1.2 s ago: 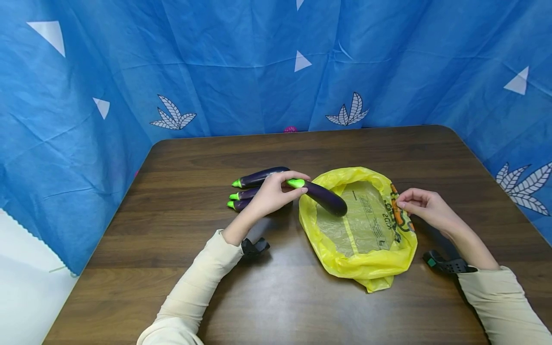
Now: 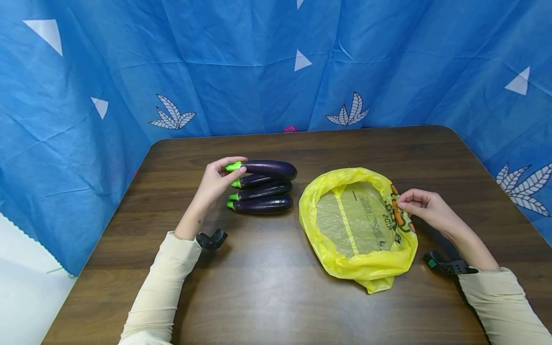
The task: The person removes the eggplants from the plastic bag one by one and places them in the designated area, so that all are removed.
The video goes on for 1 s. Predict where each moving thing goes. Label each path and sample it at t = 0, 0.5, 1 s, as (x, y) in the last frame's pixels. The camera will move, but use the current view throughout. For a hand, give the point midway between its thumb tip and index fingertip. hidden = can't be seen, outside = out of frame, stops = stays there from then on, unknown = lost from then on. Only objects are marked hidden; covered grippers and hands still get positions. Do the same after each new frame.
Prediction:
purple eggplant with green stem: (264, 169) (257, 157) (258, 158)

